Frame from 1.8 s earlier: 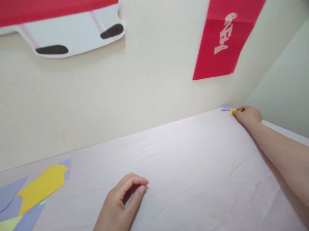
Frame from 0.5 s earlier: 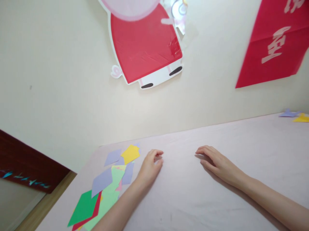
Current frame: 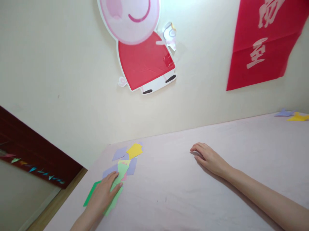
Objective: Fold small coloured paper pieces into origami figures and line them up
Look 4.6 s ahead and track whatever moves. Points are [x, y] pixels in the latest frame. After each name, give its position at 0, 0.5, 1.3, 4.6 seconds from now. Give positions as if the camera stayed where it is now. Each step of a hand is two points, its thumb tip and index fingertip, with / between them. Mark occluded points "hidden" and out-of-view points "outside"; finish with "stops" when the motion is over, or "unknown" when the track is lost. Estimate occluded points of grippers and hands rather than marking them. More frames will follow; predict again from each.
light green paper piece: [121, 171] [121, 170] [121, 165] [198, 171]
left hand: [119, 183]/[117, 175] [117, 175]/[118, 174] [119, 166]/[120, 171] [207, 188]/[209, 191]
right hand: [197, 156]/[190, 153] [198, 156]/[190, 153] [197, 155]/[190, 152] [202, 171]/[198, 167]

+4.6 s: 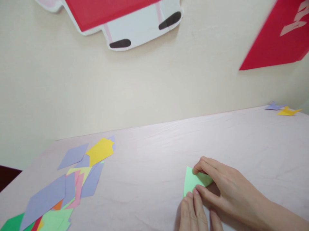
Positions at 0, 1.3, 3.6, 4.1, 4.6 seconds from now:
light green paper piece: [194, 180] [196, 180] [195, 179] [195, 190] [194, 191]
right hand: [202, 183]/[197, 178] [227, 181]/[204, 172] [213, 185]/[199, 172] [205, 180]/[190, 179] [203, 184]/[192, 181]

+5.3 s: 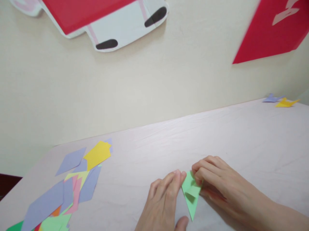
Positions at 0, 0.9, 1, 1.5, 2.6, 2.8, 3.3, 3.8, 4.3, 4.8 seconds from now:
light green paper piece: [192, 192] [187, 174] [186, 174] [185, 173] [188, 172] [188, 172] [188, 172] [189, 171] [188, 175] [188, 174]
left hand: [175, 209]/[180, 174] [178, 206]/[185, 188] [185, 211]/[185, 187] [196, 226]/[185, 184] [198, 224]/[189, 182] [198, 222]/[190, 181] [200, 222]/[190, 183] [199, 220]/[190, 183] [189, 215]/[193, 182] [173, 210]/[185, 183]
right hand: [203, 183]/[200, 191] [197, 176]/[199, 188] [195, 171]/[199, 181] [191, 165]/[188, 169] [196, 174]/[188, 170] [198, 175]/[188, 170] [198, 176]/[188, 169] [218, 169]/[197, 162] [204, 174]/[200, 171] [195, 172]/[204, 181]

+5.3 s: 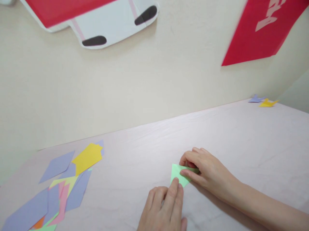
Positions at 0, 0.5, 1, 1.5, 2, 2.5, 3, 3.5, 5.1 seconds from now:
left hand: [178, 211]/[180, 187] [188, 217]/[185, 184] [193, 221]/[186, 182] [190, 218]/[185, 182] [193, 222]/[186, 183] [195, 220]/[187, 183] stops
right hand: [184, 169]/[184, 171] [192, 167]/[189, 172] [193, 168]/[190, 174] [194, 173]/[193, 172] [193, 171]/[193, 172] [193, 175]/[190, 170] [209, 175]/[193, 168] [196, 171]/[191, 165] [187, 187]/[172, 168]

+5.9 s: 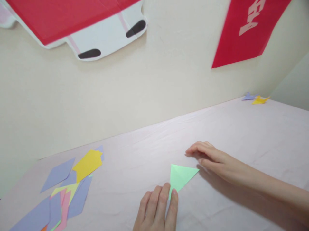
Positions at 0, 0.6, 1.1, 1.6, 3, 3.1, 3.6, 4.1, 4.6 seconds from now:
light green paper piece: [180, 179] [178, 186] [180, 182] [181, 177] [180, 178] [181, 178] [182, 177] stops
right hand: [203, 164]/[187, 157] [193, 180]/[186, 185] [196, 192]/[199, 197] [189, 171]/[183, 173] [187, 171]/[181, 175] [187, 171]/[182, 175] [189, 179]/[181, 175] [199, 182]/[179, 175] [193, 180]/[181, 174]

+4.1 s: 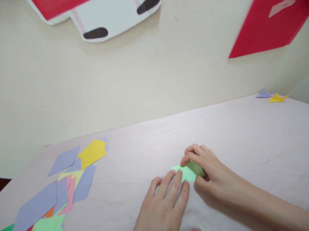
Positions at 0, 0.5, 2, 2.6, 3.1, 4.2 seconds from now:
light green paper piece: [188, 173] [188, 172] [190, 172] [193, 171] [199, 175] [186, 174]
left hand: [203, 230]/[187, 184] [212, 230]/[191, 180] [186, 211]/[178, 179] [186, 177]/[188, 160] [190, 174]/[193, 171] [182, 197]/[182, 178]
right hand: [204, 178]/[185, 170] [199, 176]/[186, 169] [208, 179]/[199, 169] [204, 178]/[191, 160] [202, 184]/[192, 163] [190, 169]/[196, 178]

